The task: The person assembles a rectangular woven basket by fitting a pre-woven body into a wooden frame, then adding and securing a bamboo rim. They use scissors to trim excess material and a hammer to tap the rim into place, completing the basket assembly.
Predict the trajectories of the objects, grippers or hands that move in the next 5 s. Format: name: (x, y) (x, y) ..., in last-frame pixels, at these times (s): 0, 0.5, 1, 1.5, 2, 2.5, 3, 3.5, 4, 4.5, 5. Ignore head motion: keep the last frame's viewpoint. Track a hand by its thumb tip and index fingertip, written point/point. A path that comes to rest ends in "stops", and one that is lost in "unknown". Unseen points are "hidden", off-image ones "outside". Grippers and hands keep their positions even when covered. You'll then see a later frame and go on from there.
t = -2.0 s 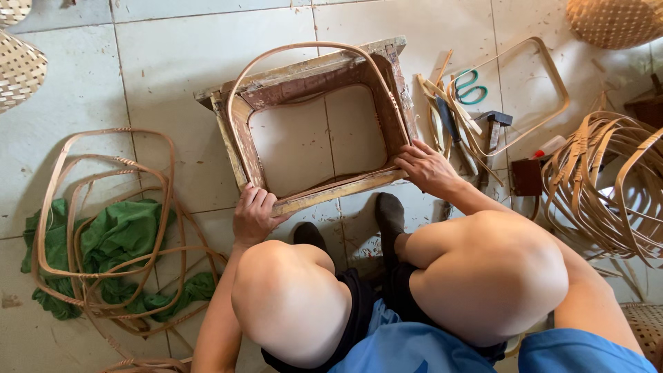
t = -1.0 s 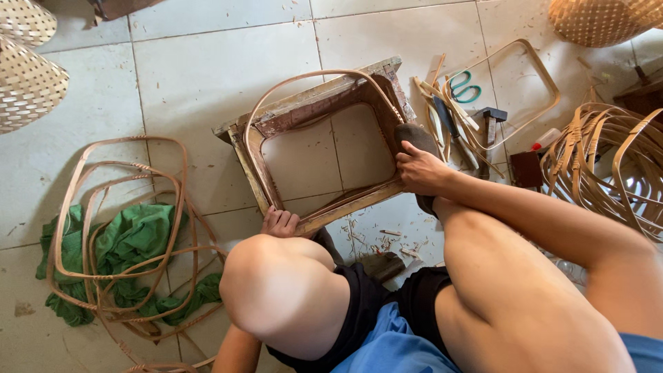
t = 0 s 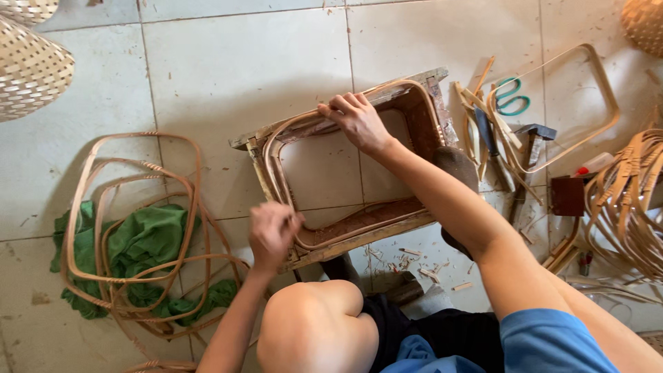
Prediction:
rectangular wooden mold frame: (350, 171) (354, 172) (357, 171) (347, 173) (347, 170) (348, 163) (346, 166) (351, 173) (355, 170) (358, 169) (364, 167)
left hand: (300, 215)/(291, 217) (275, 173)/(257, 179) (270, 146)/(257, 128) (340, 130)/(334, 128) (345, 140)/(332, 136) (353, 125)/(344, 121) (347, 125)/(338, 122) (342, 134)/(334, 129) (363, 128)/(331, 111) (362, 122)/(338, 98) (294, 253)/(286, 247)
right hand: (340, 115)/(320, 104) (352, 137)/(334, 127) (345, 132)/(330, 119) (403, 90)/(385, 78) (418, 97)/(405, 64) (520, 158)/(508, 145) (447, 216)/(435, 198) (429, 119)/(418, 82) (362, 245)/(366, 234) (356, 238)/(357, 230) (356, 236)/(348, 229)

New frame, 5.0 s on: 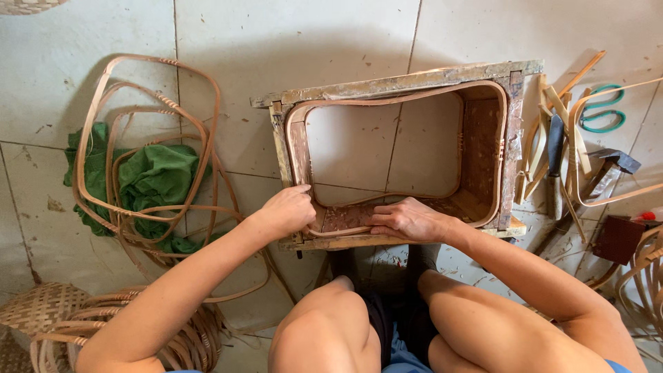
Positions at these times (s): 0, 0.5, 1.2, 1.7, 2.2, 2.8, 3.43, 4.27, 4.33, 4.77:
rectangular wooden mold frame: (402, 157) (400, 158) (401, 155) (399, 155) (396, 158) (386, 156) (402, 140) hidden hidden hidden
bamboo rim hoop: (397, 161) (394, 160) (401, 156) (399, 155) (396, 158) (390, 145) stops
woven bamboo basket body: (26, 6) (26, 6) (26, 6) (26, 6) (26, 6) (26, 6) (26, 6) outside outside outside
left hand: (304, 229)/(298, 221) (317, 173)/(312, 168) (299, 130)/(293, 100) (296, 126)/(294, 97) (292, 132)/(284, 103) (322, 246)/(322, 226) (224, 101)/(189, 66) outside outside outside
right hand: (373, 233)/(367, 223) (380, 199)/(376, 186) (398, 97)/(355, 88) (398, 98)/(354, 90) (361, 100)/(378, 65) (478, 239)/(469, 212) (440, 224)/(435, 195) unknown

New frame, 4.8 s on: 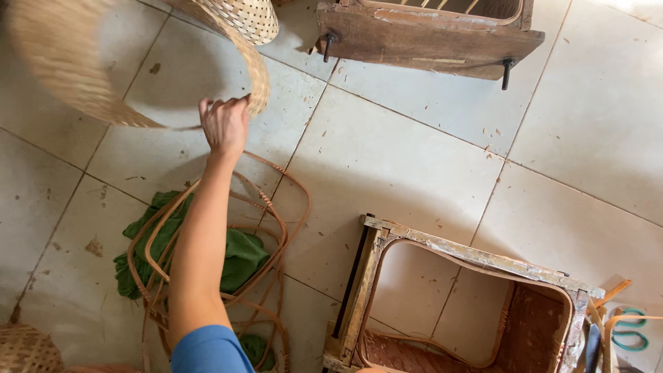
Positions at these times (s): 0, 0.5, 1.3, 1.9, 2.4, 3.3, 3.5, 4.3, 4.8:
rectangular wooden mold frame: hidden (461, 312) (451, 307) (462, 336) stops
woven bamboo basket body: (140, 57) (224, 18) (66, 137) (521, 280) (456, 310) (447, 309) (448, 308) (419, 337) (460, 344)
left hand: (246, 99)/(249, 94) (243, 32)/(226, 35) outside outside outside/(389, 329) (423, 284)/(435, 269) (427, 284)/(432, 274) outside/(215, 272) (325, 333)/(326, 294)

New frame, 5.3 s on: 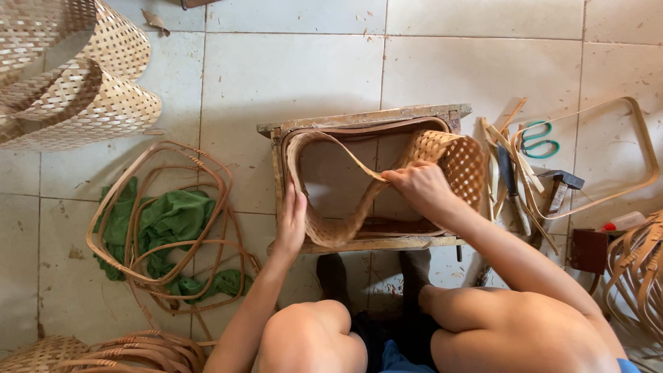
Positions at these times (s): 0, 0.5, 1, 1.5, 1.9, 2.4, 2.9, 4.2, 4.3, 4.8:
left hand: (299, 193)/(289, 176) (302, 174)/(289, 174) (344, 200)/(313, 163) (354, 191)/(354, 184) (360, 193)/(360, 187) (368, 186)/(368, 166) (313, 158)/(305, 135) (369, 223)/(382, 219) (369, 227)/(378, 220) (379, 191)/(377, 177)
right hand: (396, 178)/(384, 172) (375, 188)/(375, 191) (367, 187)/(371, 190) (378, 189)/(362, 171) (454, 199)/(458, 179) (439, 187)/(443, 174) (405, 181)/(403, 152) (443, 262)/(431, 226) (443, 262)/(432, 227) (423, 225)/(415, 202)

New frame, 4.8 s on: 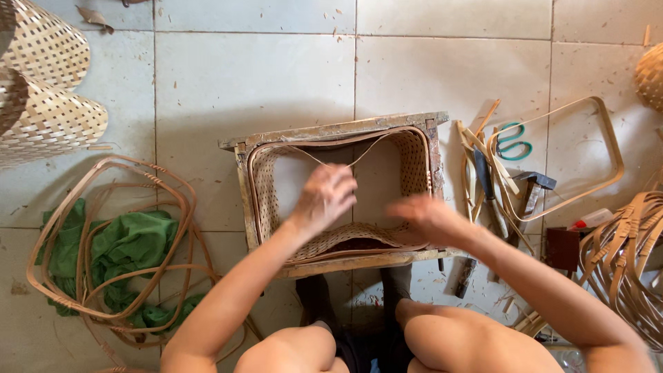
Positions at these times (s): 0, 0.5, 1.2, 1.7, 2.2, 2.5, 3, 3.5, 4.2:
left hand: (355, 200)/(353, 185) (349, 170)/(343, 175) (347, 172)/(340, 177) (355, 177)/(344, 125) (354, 169)/(344, 120) (356, 168)/(344, 119) (350, 166)/(343, 122) (352, 166)/(340, 127) (350, 166)/(338, 127)
right hand: (401, 233)/(392, 210) (422, 141)/(418, 140) (426, 145)/(417, 138) (350, 201)/(343, 183) (321, 198)/(322, 192) (301, 282)/(284, 258) (352, 256)/(337, 214) (422, 273)/(427, 250) (324, 169)/(323, 168)

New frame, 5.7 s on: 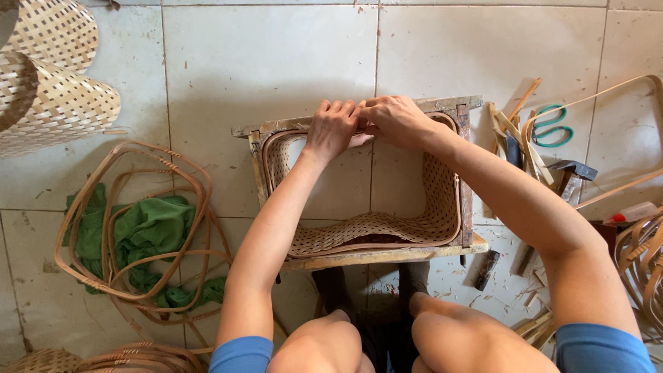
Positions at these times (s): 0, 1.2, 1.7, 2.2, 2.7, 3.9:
left hand: (360, 116)/(360, 101) (357, 135)/(358, 106) (364, 136)/(360, 106) (389, 250)/(380, 203) (371, 267)/(374, 244) (366, 250)/(363, 242)
right hand: (360, 130)/(364, 122) (341, 157)/(342, 157) (348, 149)/(350, 137) (358, 230)/(349, 225) (357, 238)/(351, 228) (378, 250)/(373, 236)

